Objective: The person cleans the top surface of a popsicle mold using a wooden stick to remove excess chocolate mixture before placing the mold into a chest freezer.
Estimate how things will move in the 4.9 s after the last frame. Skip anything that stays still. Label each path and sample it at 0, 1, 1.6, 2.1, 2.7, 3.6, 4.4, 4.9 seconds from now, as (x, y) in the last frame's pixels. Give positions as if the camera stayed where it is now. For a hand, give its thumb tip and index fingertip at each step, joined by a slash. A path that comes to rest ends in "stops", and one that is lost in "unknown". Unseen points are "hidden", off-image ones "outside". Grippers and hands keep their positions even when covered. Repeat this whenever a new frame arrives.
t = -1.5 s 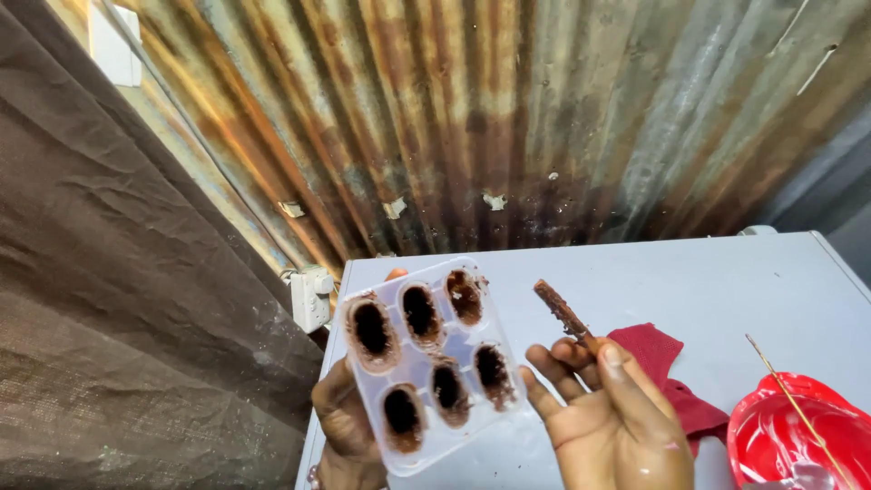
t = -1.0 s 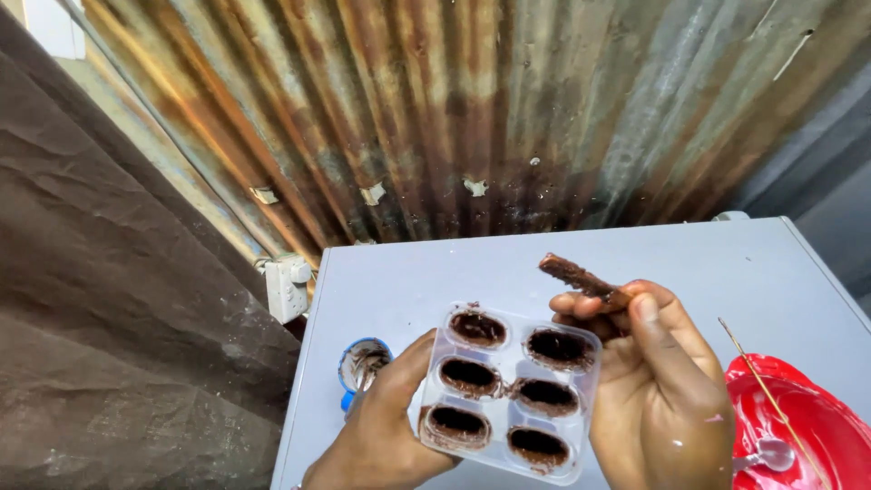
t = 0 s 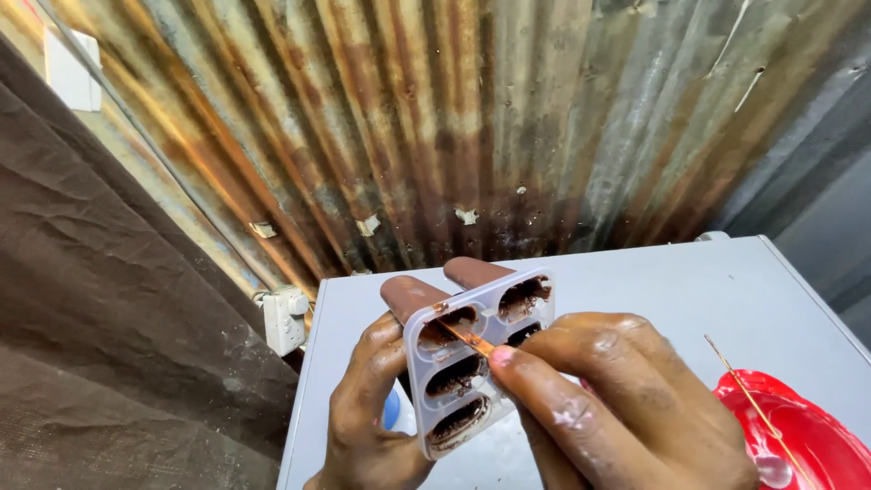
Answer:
translucent six-cavity popsicle mold: (479, 357) (463, 352) (448, 345) (438, 335) (443, 321) (450, 317) (505, 325) (502, 366)
chocolate-coated wooden popsicle stick: (465, 338) (445, 334) (460, 336) (453, 342) (435, 356) (547, 318) (592, 305) (576, 306)
left hand: (472, 403)/(441, 335) (458, 395)/(425, 341) (464, 392)/(422, 340) (372, 356)/(413, 338) (449, 388)/(398, 342) (426, 360)/(406, 322) (478, 382)/(470, 347) (501, 429)/(450, 378)
right hand: (504, 363)/(502, 351) (476, 365)/(472, 356) (481, 344)/(475, 348) (475, 353)/(450, 343) (452, 381)/(447, 363) (622, 345)/(616, 333) (617, 324)/(607, 317) (613, 318)/(598, 314)

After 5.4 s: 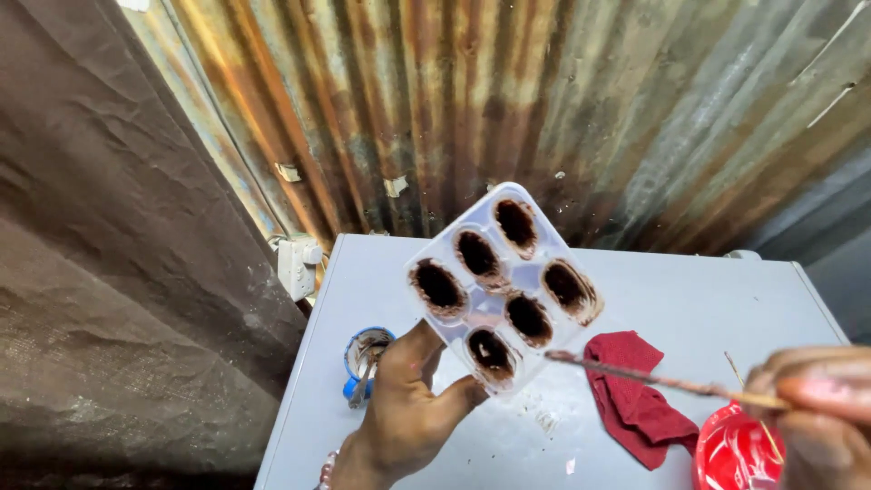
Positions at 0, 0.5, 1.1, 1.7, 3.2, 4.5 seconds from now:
translucent six-cavity popsicle mold: (504, 286) (456, 269) (452, 268) (464, 267) (455, 253) (488, 297)
chocolate-coated wooden popsicle stick: (660, 380) (502, 362) (510, 349) (510, 341) (518, 354) (527, 334)
left hand: (498, 380)/(494, 316) (477, 365)/(446, 308) (478, 358)/(453, 313) (479, 350)/(462, 309) (464, 330)/(449, 283) (447, 342)/(470, 286)
right hand: (823, 393)/(822, 368) (534, 406)/(550, 390) (530, 353)/(531, 368) (534, 352)/(529, 358) (580, 371)/(566, 375) (596, 347)/(600, 340)

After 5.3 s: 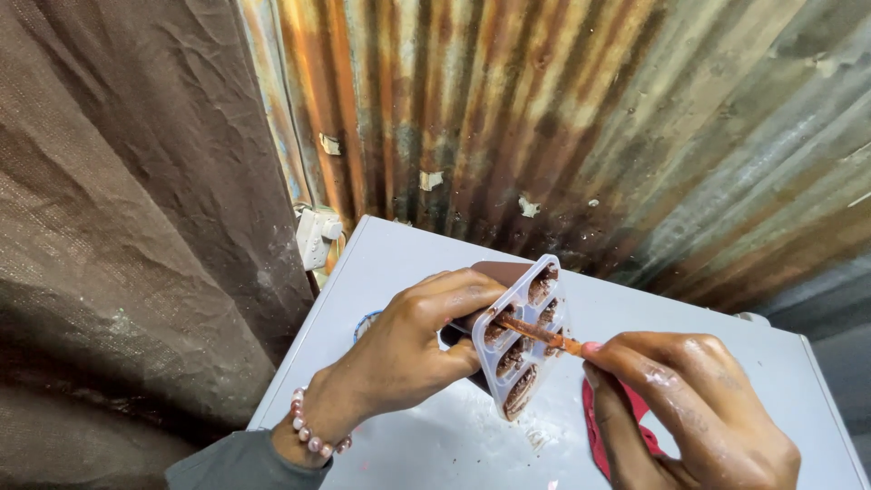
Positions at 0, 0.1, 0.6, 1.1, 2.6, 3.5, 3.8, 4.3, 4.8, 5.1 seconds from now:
translucent six-cavity popsicle mold: (517, 335) (516, 346) (512, 347) (511, 358) (526, 389) (544, 370) (568, 400) (542, 346) (504, 291) (503, 283)
chocolate-coated wooden popsicle stick: (540, 335) (549, 331) (556, 331) (554, 331) (536, 368) (642, 362) (680, 355) (707, 339) (599, 403) (601, 396)
left hand: (477, 342)/(519, 306) (477, 339)/(519, 311) (471, 332)/(514, 306) (472, 343)/(515, 305) (488, 374)/(520, 342) (520, 409)/(515, 364) (537, 467)/(562, 407) (522, 427)/(542, 370) (504, 392)/(506, 323) (504, 383)/(499, 309)
right hand: (591, 355)/(584, 353) (599, 345)/(594, 346) (607, 348)/(616, 346) (597, 355)/(613, 343) (585, 381)/(587, 371) (658, 420)/(654, 407) (688, 406)/(684, 396) (718, 395)/(714, 383) (670, 446)/(676, 442) (669, 445)/(666, 431)

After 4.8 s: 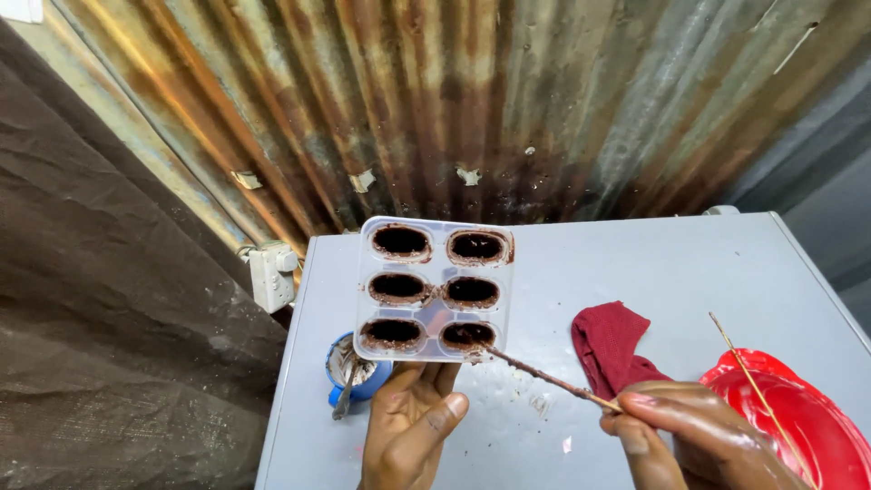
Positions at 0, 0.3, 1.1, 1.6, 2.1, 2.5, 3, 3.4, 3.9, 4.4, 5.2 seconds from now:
translucent six-cavity popsicle mold: (433, 290) (425, 284) (433, 280) (444, 289) (467, 290) (477, 294) (471, 296) (474, 299) (479, 307) (470, 311) (450, 301)
chocolate-coated wooden popsicle stick: (551, 380) (556, 368) (552, 349) (530, 359) (532, 368) (506, 380) (482, 385) (478, 391) (488, 401) (483, 406) (494, 428)
left hand: (459, 396)/(446, 321) (454, 388)/(430, 312) (457, 391)/(424, 308) (464, 404)/(435, 304) (473, 374)/(446, 293) (476, 380)/(472, 325) (481, 385)/(466, 319) (484, 394)/(469, 335) (489, 401)/(472, 340) (481, 397)/(461, 338) (468, 392)/(443, 334)
right hand: (629, 403)/(634, 397) (632, 398)/(625, 386) (627, 364)/(625, 359) (601, 369)/(596, 357) (601, 393)/(594, 379) (540, 399)/(543, 387) (508, 400)/(501, 388) (494, 403)/(497, 397) (499, 416)/(503, 406) (515, 441)/(513, 415) (553, 448)/outside

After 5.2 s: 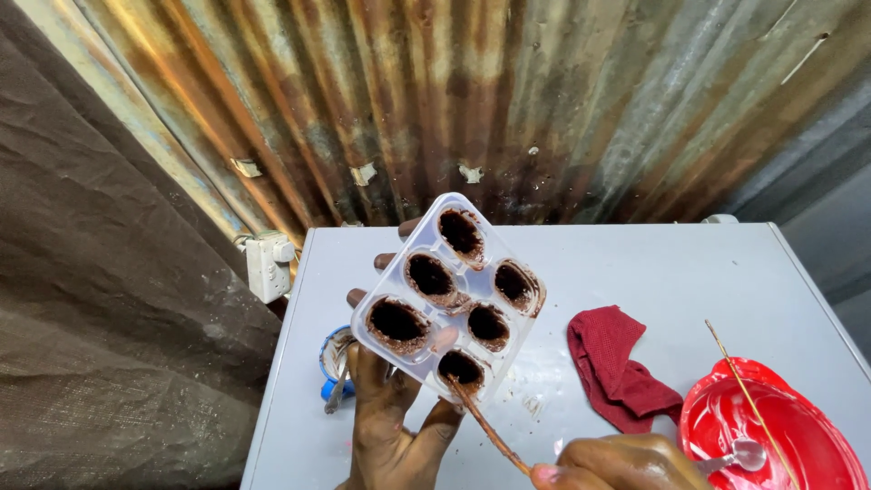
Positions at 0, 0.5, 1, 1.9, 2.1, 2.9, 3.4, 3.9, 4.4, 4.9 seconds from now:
translucent six-cavity popsicle mold: (450, 299) (438, 295) (456, 310) (527, 363) (514, 357) (533, 369) (464, 291) (472, 288) (469, 287) (459, 290)
chocolate-coated wooden popsicle stick: (490, 430) (539, 442) (571, 451) (591, 305) (568, 303) (577, 273) (556, 347) (521, 323) (510, 320) (510, 321)
left hand: (464, 393)/(442, 333) (455, 392)/(437, 325) (462, 397)/(435, 343) (512, 420)/(507, 413) (493, 420)/(481, 403) (539, 439)/(527, 392) (462, 331)/(454, 301) (464, 324)/(459, 299) (455, 326)/(458, 300) (451, 328)/(447, 298)

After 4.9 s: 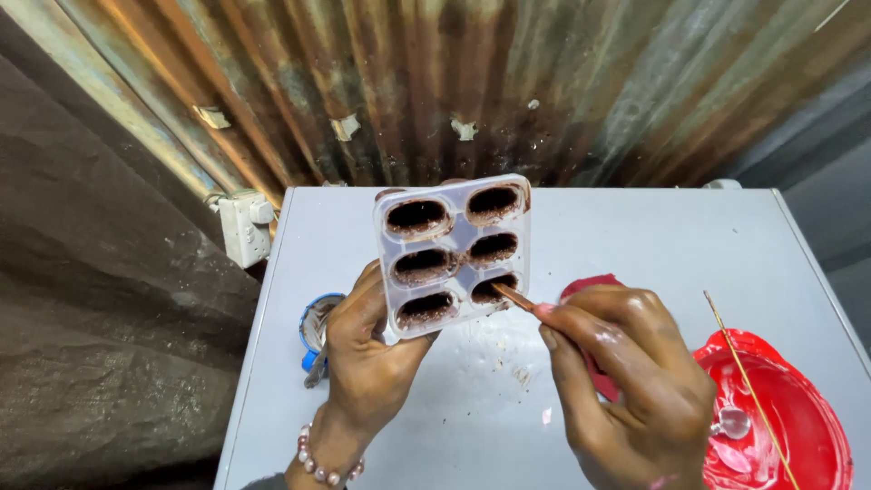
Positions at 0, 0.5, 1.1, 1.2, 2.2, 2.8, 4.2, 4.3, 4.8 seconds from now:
translucent six-cavity popsicle mold: (456, 257) (447, 249) (429, 239) (424, 240) (434, 247) (419, 243) (406, 228) (410, 231) (419, 235)
chocolate-coated wooden popsicle stick: (514, 295) (492, 292) (501, 288) (506, 294) (523, 288) hidden (545, 294) (547, 288) (522, 285)
left hand: (446, 299)/(442, 266) (438, 301)/(432, 260) (436, 302)/(421, 262) (432, 300)/(419, 263) (439, 313)/(420, 270) (429, 313)/(408, 272) (424, 295)/(400, 259) (430, 296)/(406, 253) (433, 304)/(408, 260)
right hand: (543, 319)/(540, 312) (517, 312)/(517, 306) (537, 323)/(534, 314) (550, 320)/(550, 309) (536, 308)/(524, 305) (549, 294)/(531, 278) (590, 322)/(606, 305) (581, 316)/(591, 298) (523, 295)/(528, 285)

